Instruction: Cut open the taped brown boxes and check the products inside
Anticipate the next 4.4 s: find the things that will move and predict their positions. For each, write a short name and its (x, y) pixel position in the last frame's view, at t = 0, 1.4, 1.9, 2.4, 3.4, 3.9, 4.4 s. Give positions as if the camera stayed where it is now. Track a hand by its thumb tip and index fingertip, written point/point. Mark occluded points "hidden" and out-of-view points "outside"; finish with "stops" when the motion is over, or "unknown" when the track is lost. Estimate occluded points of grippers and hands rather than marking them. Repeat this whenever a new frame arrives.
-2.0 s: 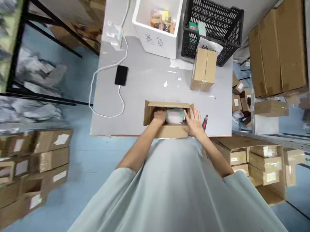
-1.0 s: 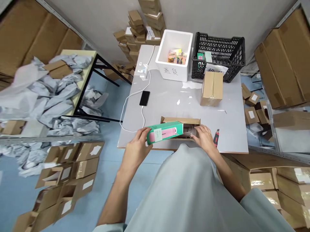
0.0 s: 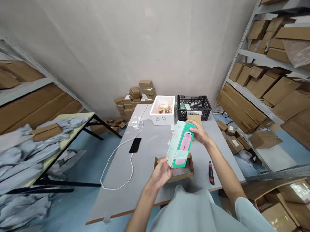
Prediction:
green and pink product box: (180, 144) (181, 149) (179, 150) (176, 148) (176, 147) (171, 153) (179, 149)
left hand: (170, 157)/(173, 155) (177, 163)/(175, 154) (173, 164)/(171, 155) unknown
right hand: (188, 127)/(183, 123) (186, 134)/(185, 130) (181, 139)/(183, 132) (183, 141)/(182, 129) (178, 144)/(182, 131) (171, 148)/(175, 139) (177, 163)/(183, 151)

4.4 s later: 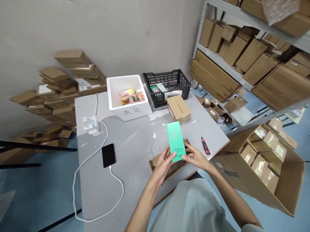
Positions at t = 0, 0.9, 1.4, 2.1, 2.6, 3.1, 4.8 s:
open brown cardboard box: (170, 162) (170, 162) (170, 162) outside hidden hidden outside
green and pink product box: (176, 140) (178, 95) (178, 80) hidden hidden hidden hidden

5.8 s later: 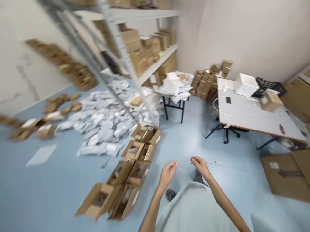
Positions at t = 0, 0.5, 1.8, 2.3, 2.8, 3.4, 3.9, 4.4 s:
left hand: (179, 164)/(175, 171) (260, 144)/(251, 147) outside outside outside outside unknown
right hand: (191, 158)/(190, 159) (271, 141)/(265, 145) outside outside outside outside outside unknown

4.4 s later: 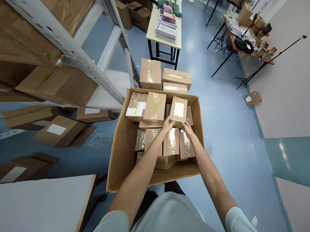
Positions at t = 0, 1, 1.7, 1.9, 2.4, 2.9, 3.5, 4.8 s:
taped brown box with white top label: (178, 111) outside outside outside outside stops
taped brown box: (155, 108) (155, 108) (155, 108) (155, 108) (155, 108) (158, 107) (157, 140) hidden

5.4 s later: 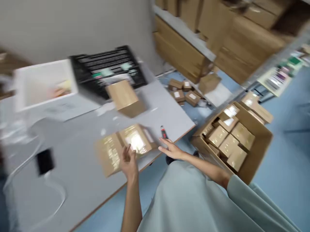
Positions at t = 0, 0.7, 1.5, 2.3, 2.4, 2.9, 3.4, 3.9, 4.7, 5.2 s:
small taped box with black writing: (231, 111) (231, 110) (235, 120) (55, 186) (64, 181) (98, 165) stops
taped brown box with white side label: (218, 136) (218, 136) (218, 136) (218, 136) (218, 136) (218, 136) (218, 136) (218, 132) (204, 126) (38, 199)
left hand: (134, 150)/(126, 145) (230, 119)/(227, 113) (230, 128)/(221, 118) (78, 192)/(35, 212) unknown
right hand: (158, 149)/(156, 139) (236, 146)/(232, 146) (240, 142)/(236, 140) (134, 176)/(132, 165) (142, 169)/(141, 159) (200, 146)/(199, 142) (216, 150)/(217, 150) (213, 155)/(216, 152) (220, 136)/(217, 135) (159, 152)/(160, 148)

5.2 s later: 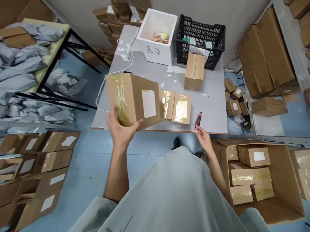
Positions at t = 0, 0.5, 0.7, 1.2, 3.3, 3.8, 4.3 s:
taped brown box with white top label: (182, 108) (182, 112) (182, 113) (183, 115) (176, 106) (176, 82) (178, 75)
taped brown box: (167, 104) (167, 104) (163, 107) (164, 109) (163, 104) (163, 78) (161, 74)
small taped box with black writing: (148, 105) (148, 105) (148, 106) (148, 107) (149, 105) (153, 71) (155, 61)
taped brown box with white side label: (133, 100) (127, 97) (130, 97) (129, 98) (132, 96) (133, 64) (133, 50)
left hand: (142, 122)/(117, 107) (137, 112)/(123, 103) (139, 112)/(123, 103) (141, 115)/(124, 106) (133, 112)/(131, 109) (136, 79)/(134, 75) (140, 64)/(136, 60)

